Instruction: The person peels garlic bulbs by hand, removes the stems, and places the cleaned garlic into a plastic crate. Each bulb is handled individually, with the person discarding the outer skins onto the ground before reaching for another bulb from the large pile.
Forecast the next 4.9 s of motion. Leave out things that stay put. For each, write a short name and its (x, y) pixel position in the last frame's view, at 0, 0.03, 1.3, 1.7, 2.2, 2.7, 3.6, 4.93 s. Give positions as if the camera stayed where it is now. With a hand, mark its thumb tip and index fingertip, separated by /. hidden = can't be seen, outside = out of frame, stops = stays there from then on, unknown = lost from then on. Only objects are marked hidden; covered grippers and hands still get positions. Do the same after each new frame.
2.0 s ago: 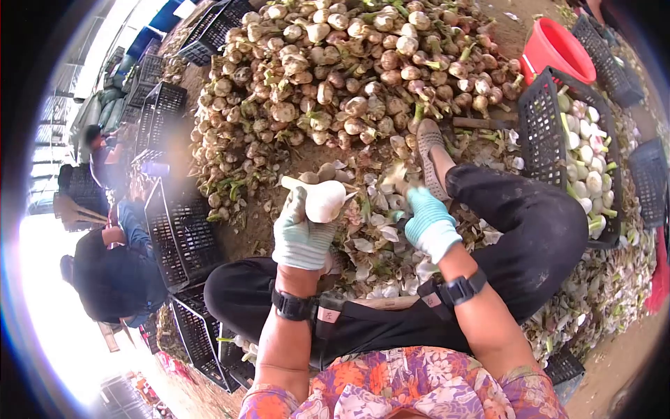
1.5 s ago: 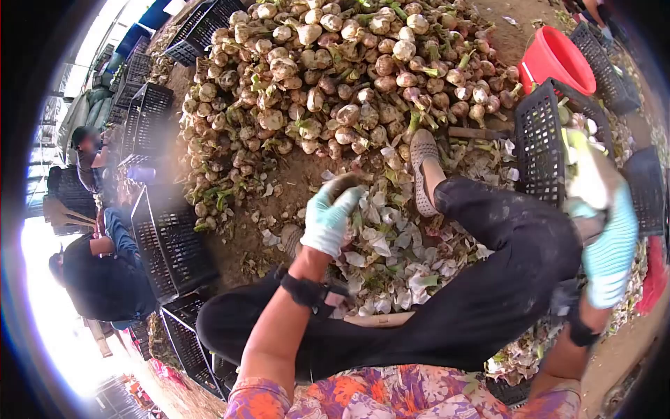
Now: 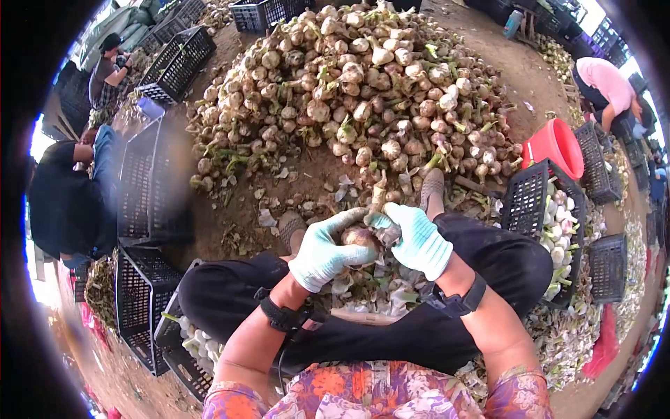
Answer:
garlic bulb with stem: (359, 241) (358, 244) (353, 255) (348, 233) (344, 222) (353, 234) (355, 242) (368, 241)
small peeling knife: (386, 234) (385, 236) (380, 250) (380, 237) (386, 253) (398, 267) (402, 258) (413, 256)
left hand: (371, 255)/(364, 212) (367, 258)/(361, 216) (337, 252)/(363, 221) (365, 255)/(338, 205) (327, 216)/(343, 207) (348, 240)/(351, 211) (355, 253)/(356, 218) (361, 209)/(377, 211)
right hand: (389, 233)/(381, 216) (388, 234)/(379, 218) (373, 245)/(370, 247) (379, 234)/(378, 232) (369, 261)/(376, 232) (381, 276)/(387, 253) (394, 252)/(385, 231) (410, 236)/(405, 227)

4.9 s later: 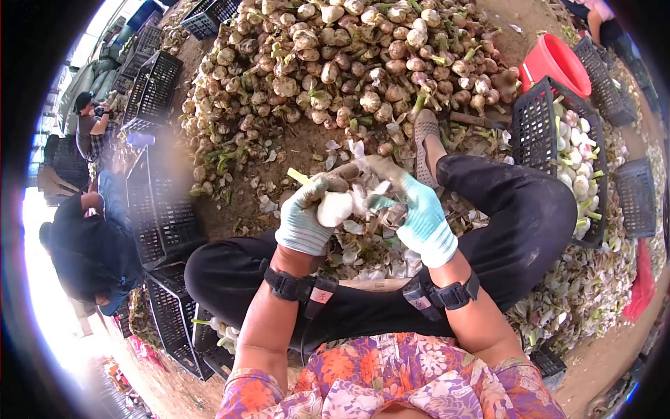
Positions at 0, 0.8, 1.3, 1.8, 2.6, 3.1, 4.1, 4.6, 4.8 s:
garlic bulb with stem: (334, 207) (435, 169) hidden hidden hidden hidden hidden hidden hidden
garlic bulb with stem: hidden hidden (343, 120) (374, 122) (310, 214) (307, 199) (304, 219) (298, 207) (297, 208)
small peeling knife: (390, 214) (442, 199) (593, 187) (403, 113) (354, 204) (335, 189) (345, 216) (335, 208) (323, 214)
left hand: (316, 176)/(339, 172) (393, 144)/(422, 151) (357, 135)/(344, 131) (368, 130)/(366, 116) (303, 246)/(302, 177) (290, 195)/(299, 169) (296, 235)/(301, 168) (284, 186)/(291, 180) (293, 186)/(301, 177)
right hand: (382, 192)/(375, 182) (465, 163)/(449, 152) (592, 176)/(589, 167) (406, 111)/(403, 99) (347, 200)/(322, 172) (332, 184)/(324, 182) (323, 218)/(316, 198) (328, 202)/(320, 188) (312, 205)/(309, 190)

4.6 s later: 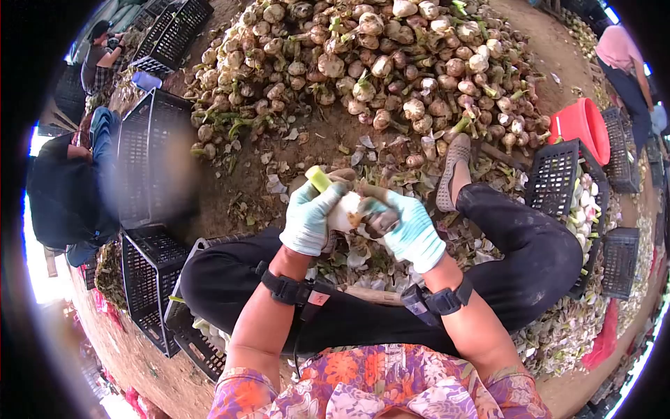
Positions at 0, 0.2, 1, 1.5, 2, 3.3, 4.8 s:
garlic bulb with stem: (343, 211) (344, 212) (343, 206) (279, 170) hidden hidden hidden
garlic bulb with stem: hidden hidden hidden hidden (362, 87) (328, 184) (306, 150)
small peeling knife: (382, 220) (372, 225) (403, 210) (383, 146) (366, 97) hidden (349, 177)
left hand: (338, 185)/(344, 179) (349, 188)/(355, 179) (334, 184)/(344, 181) (245, 150)/(273, 144) (221, 117)/(242, 119) (305, 205)/(329, 151) (294, 158)/(311, 128)
right hand: (376, 212)/(369, 194) (363, 213)/(360, 195) (401, 207)/(401, 203) (345, 257)/(338, 251) (371, 97)/(376, 89) (358, 158)/(354, 150) (335, 156)/(335, 131)

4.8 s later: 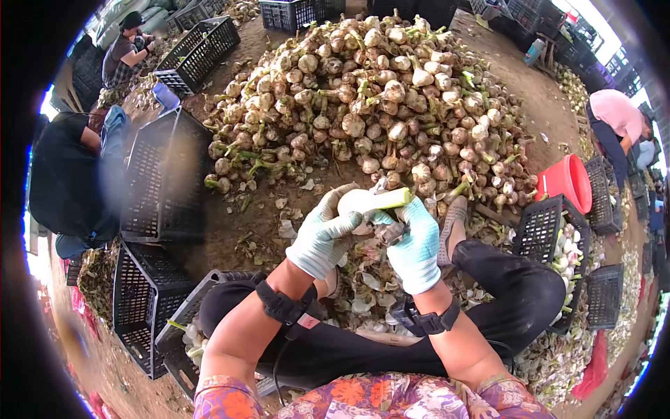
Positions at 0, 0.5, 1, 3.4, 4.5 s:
garlic bulb with stem: (357, 206) (356, 211) (355, 211) (361, 238) (343, 231)
small peeling knife: (392, 231) (415, 232) (385, 238) (401, 257) (393, 249)
left hand: (353, 212)/(357, 187) (346, 202)/(361, 189) (343, 207)/(351, 189) (353, 220)/(362, 211) (339, 204)/(349, 207)
right hand: (381, 214)/(384, 194) (403, 227)/(396, 213) (383, 226)/(383, 207) (392, 242)/(388, 221) (391, 227)/(388, 211)

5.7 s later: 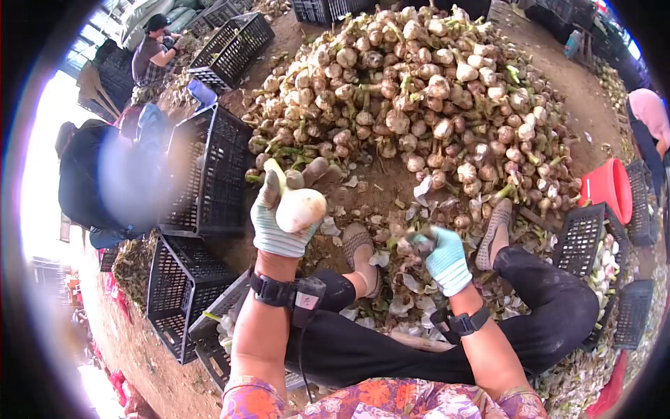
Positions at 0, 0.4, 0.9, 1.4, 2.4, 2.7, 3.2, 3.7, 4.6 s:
garlic bulb with stem: (300, 209) (341, 238) (322, 224) (184, 169) hidden hidden hidden hidden hidden
garlic bulb with stem: hidden hidden hidden hidden (371, 214) (392, 243) (395, 248) (393, 220) (407, 239)
small peeling knife: (421, 245) (382, 245) (407, 261) (428, 236) (404, 228) (422, 243) (430, 250) (435, 246) (435, 260)
left hand: (264, 172)/(291, 173) (333, 201)/(371, 196) (287, 177)/(321, 195) (216, 168)/(243, 154) (386, 218)/(373, 196) (402, 261)/(405, 214) (399, 264)/(410, 216) (371, 198)/(390, 196) (404, 245)/(405, 210)
right hand: (420, 243)/(412, 236) (367, 236)/(361, 221) (405, 257)/(395, 239) (432, 238)/(423, 226) (399, 219)/(388, 196) (416, 232)/(409, 220) (430, 240)/(422, 225) (434, 236)/(428, 218) (429, 251)/(428, 228)

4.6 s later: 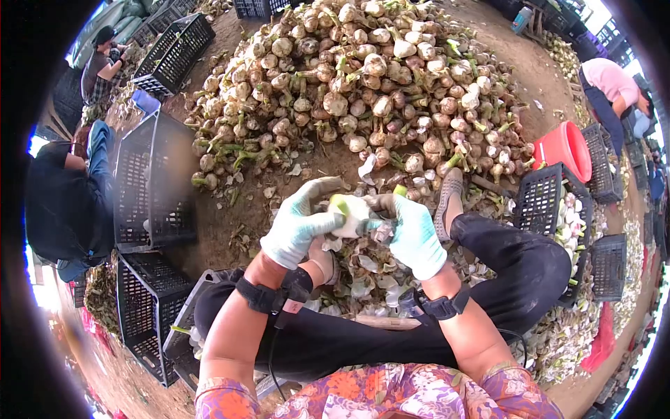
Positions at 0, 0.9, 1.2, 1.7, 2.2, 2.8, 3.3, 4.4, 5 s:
garlic bulb with stem: (349, 215) (336, 213) (335, 213) (329, 210) (307, 209) (119, 168) hidden hidden hidden
garlic bulb with stem: (415, 163) (415, 163) (415, 163) (415, 163) (415, 163) (415, 163) (401, 161) (336, 217) (336, 216)
small peeling knife: (382, 233) (358, 229) (368, 231) (376, 220) (346, 220) (414, 182) hidden (373, 217) (385, 215)
left hand: (345, 220)/(343, 185) (335, 198)/(334, 193) (329, 197)/(329, 193) (314, 188)/(321, 185) (271, 171)/(294, 181) (128, 190)/(143, 162) (312, 182)/(314, 180) (344, 241)/(350, 187) (325, 191)/(345, 180)
right hand: (375, 224)/(370, 201) (362, 216)/(353, 190) (368, 221)/(357, 194) (372, 219)/(372, 217) (350, 220)/(344, 216) (417, 183)/(417, 180) (408, 161)/(407, 157) (373, 210)/(365, 198) (380, 209)/(371, 198)

